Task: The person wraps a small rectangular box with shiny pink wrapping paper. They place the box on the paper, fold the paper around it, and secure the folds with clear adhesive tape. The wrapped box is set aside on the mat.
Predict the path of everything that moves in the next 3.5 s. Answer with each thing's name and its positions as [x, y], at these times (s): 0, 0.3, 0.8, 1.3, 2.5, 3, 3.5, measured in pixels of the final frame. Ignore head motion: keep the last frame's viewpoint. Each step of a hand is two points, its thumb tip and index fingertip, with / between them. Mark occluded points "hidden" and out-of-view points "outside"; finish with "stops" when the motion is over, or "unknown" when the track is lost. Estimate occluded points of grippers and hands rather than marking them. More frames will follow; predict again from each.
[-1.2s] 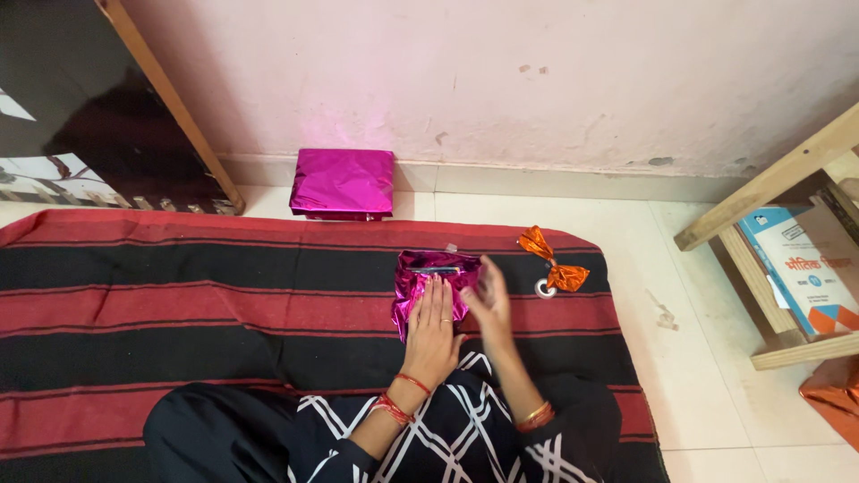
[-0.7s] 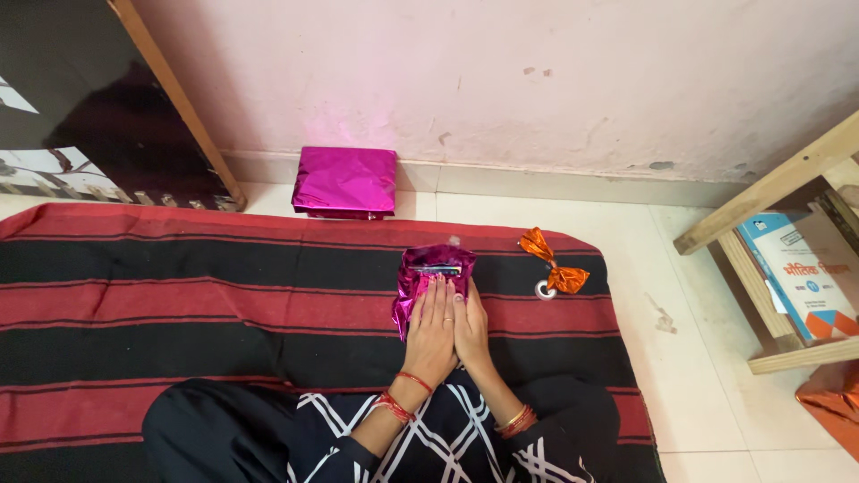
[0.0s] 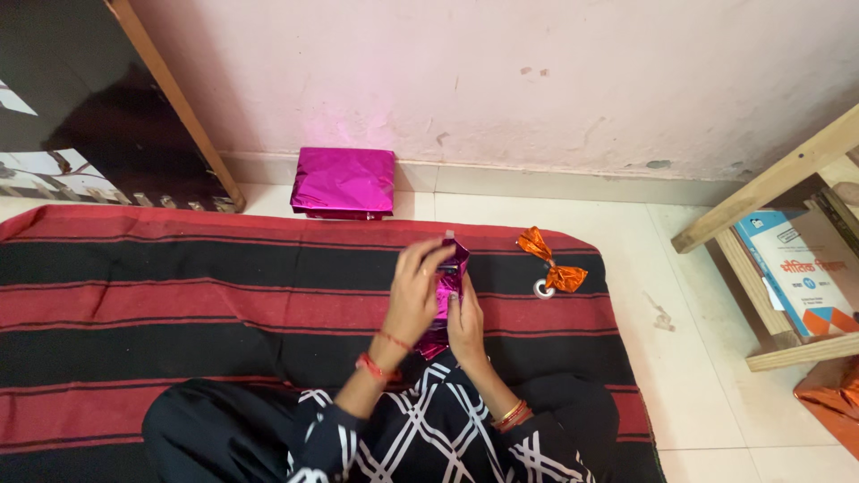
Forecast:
left hand: [435, 279]/[453, 248] [444, 253]/[464, 251] [433, 232]/[428, 205] [409, 282]/[398, 252] [410, 290]/[402, 267] [421, 296]/[411, 269] [430, 305]/[431, 290]
right hand: [454, 293]/[461, 266] [452, 293]/[462, 263] [454, 296]/[467, 261] [451, 295]/[463, 260] [421, 301]/[430, 265] [430, 301]/[430, 267] [447, 293]/[447, 259]

